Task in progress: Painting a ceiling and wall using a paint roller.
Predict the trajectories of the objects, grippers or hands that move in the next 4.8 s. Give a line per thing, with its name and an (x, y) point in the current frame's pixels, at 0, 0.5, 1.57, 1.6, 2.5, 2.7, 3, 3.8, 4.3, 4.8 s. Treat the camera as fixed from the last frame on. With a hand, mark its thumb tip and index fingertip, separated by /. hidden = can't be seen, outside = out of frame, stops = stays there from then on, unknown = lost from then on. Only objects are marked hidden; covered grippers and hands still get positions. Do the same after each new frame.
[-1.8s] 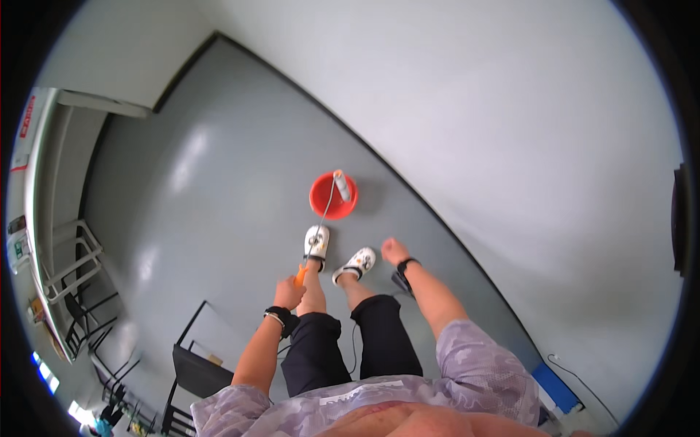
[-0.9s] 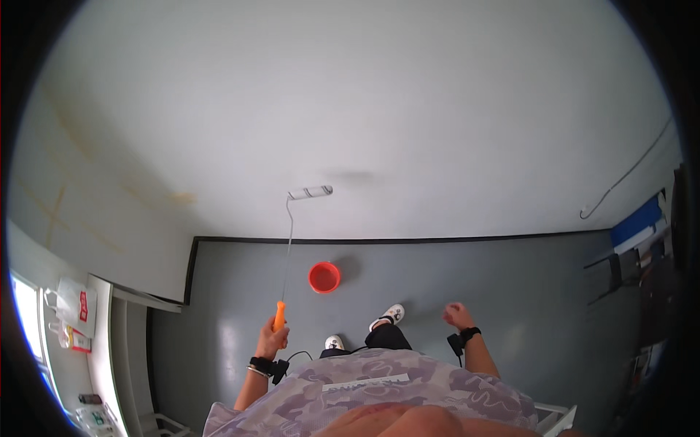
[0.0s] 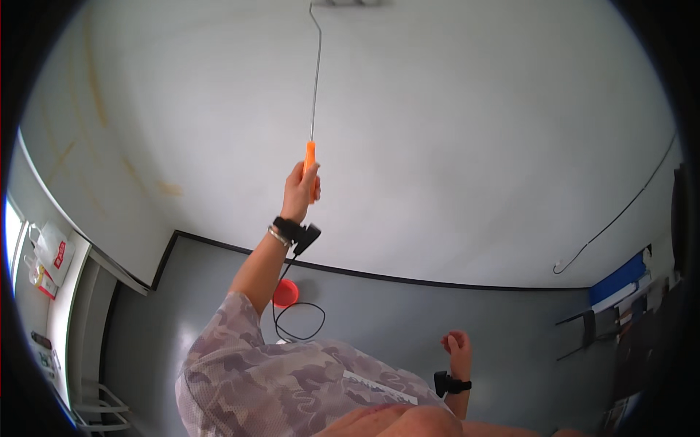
paint roller with orange handle: (315, 93) (314, 153) (326, 100) (328, 90) (324, 145) (349, 48) (348, 17) (321, 118) (299, 82) (275, 187)
left hand: (315, 165)/(319, 171) (302, 226)/(301, 233) (211, 259)/(218, 261) (206, 257)/(214, 260) (148, 240)/(151, 244) (147, 243)/(149, 247) (148, 250)/(151, 253) (139, 239)/(142, 242) (137, 254)/(139, 256) (143, 253)/(146, 255)
right hand: (452, 338)/(450, 334) (346, 283)/(343, 280) (319, 179)/(318, 195) (325, 162)/(324, 179) (306, 211)/(296, 230) (335, 112)/(326, 140) (341, 50)/(333, 82) (306, 189)/(302, 201) (285, 150)/(282, 167) (275, 257)/(276, 265)

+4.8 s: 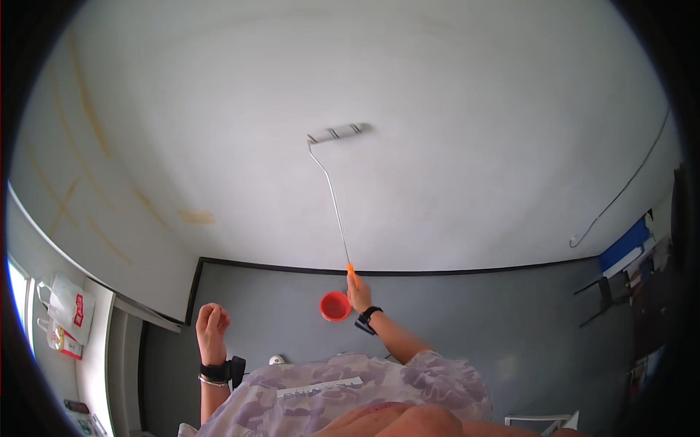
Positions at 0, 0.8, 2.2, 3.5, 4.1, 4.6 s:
paint roller with orange handle: (334, 204) (381, 116) (302, 185) (255, 140) (250, 117) (275, 184)
left hand: (216, 308)/(220, 310) (214, 302)/(216, 304) (311, 266)/(304, 272) (254, 225)/(254, 233) (246, 202)/(244, 207) (263, 266)/(257, 271)
right hand: (349, 276)/(347, 282) (377, 190)/(370, 209) (453, 297)/(449, 294) (425, 281)/(420, 278) (421, 287)/(418, 283) (410, 287)/(407, 283)

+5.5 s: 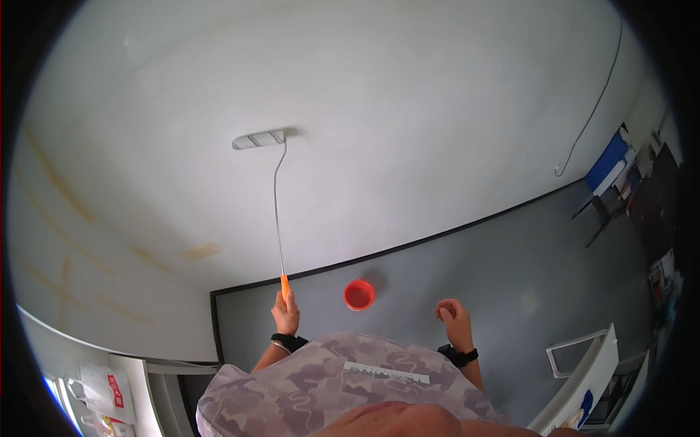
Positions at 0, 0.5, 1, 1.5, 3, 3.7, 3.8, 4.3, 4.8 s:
paint roller with orange handle: (277, 215) (316, 206) (306, 99) (316, 117) (366, 205) (363, 215) (364, 205) (380, 162) (387, 151)
left hand: (291, 291)/(292, 299) (327, 263)/(328, 271) (308, 161)/(308, 173) (336, 183)/(336, 196) (252, 349)/(255, 346) (244, 334)/(247, 333) (242, 334)/(246, 334) (254, 321)/(258, 322) (252, 325)/(255, 326)
right hand: (444, 309)/(440, 305) (457, 319)/(455, 317) (438, 287)/(435, 285) (371, 230)/(364, 224) (379, 262)/(382, 273) (377, 264)/(374, 279) (376, 255)/(373, 270) (386, 218)/(379, 235) (393, 204)/(384, 221)

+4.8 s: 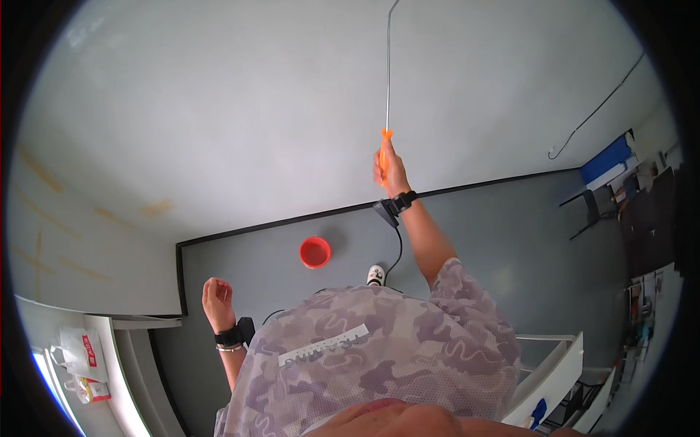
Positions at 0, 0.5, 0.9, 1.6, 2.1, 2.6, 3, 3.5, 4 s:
paint roller with orange handle: (388, 76) (374, 145) (411, 20) (379, 158) (438, 33) (399, 154) (425, 70) (411, 110) (413, 160)
left hand: (212, 280)/(216, 281) (210, 288)/(215, 290) (214, 274)/(217, 274) (208, 278)/(211, 278) (213, 286)/(217, 287) (221, 275)/(225, 276) (230, 246)/(234, 246) (251, 268)/(253, 265) (278, 290)/(282, 288)
right hand: (393, 139)/(379, 161) (383, 206)/(375, 227) (411, 78)/(397, 103) (393, 213)/(388, 235) (429, 83)/(413, 105) (402, 210)/(393, 231) (431, 132)/(428, 158) (426, 166)/(426, 188) (433, 209)/(433, 227)

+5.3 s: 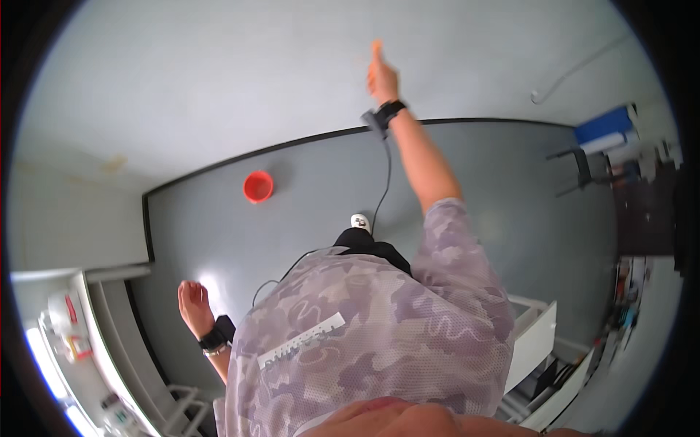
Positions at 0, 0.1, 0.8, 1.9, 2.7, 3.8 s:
paint roller with orange handle: (376, 39) (391, 18) (381, 86) (403, 134) (405, 160) (406, 151)
left hand: (184, 285)/(187, 283) (188, 288)/(191, 286) (253, 276)/(255, 273) (243, 300)/(245, 297) (307, 220)/(311, 220) (292, 187)/(295, 188)
right hand: (377, 52)/(375, 82) (392, 24)/(386, 52) (397, 134)/(400, 153) (410, 164)/(414, 176) (407, 187)/(410, 191) (410, 158)/(414, 160)

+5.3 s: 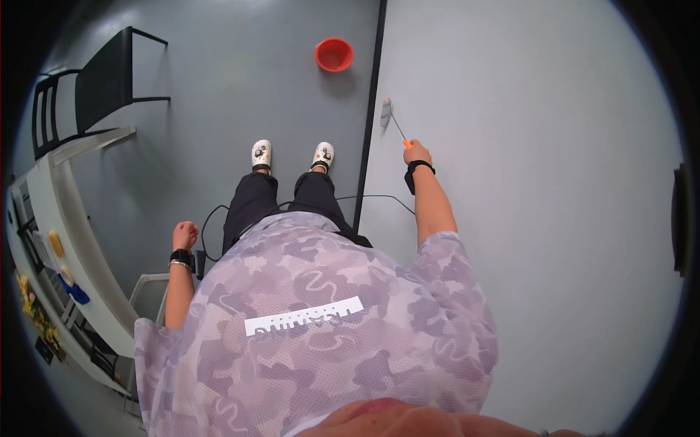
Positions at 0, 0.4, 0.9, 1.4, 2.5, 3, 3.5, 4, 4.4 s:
paint roller with orange handle: (399, 128) (385, 96) (374, 154) (372, 121) (364, 195) (368, 192) (387, 161) (367, 228) (375, 191)
left hand: (191, 223)/(191, 223) (244, 256)/(245, 258) (246, 249)/(247, 250) (247, 255)/(249, 256) (246, 262)/(247, 263) (249, 294)/(250, 295) (287, 292)/(289, 290) (294, 312)/(296, 310) (291, 324)/(292, 323)
right hand: (410, 151)/(412, 144) (398, 112)/(399, 111) (387, 163)/(388, 161) (386, 134)/(385, 132) (378, 209)/(378, 205) (379, 216)/(379, 208) (397, 184)/(397, 176) (381, 238)/(379, 234) (386, 206)/(387, 200)

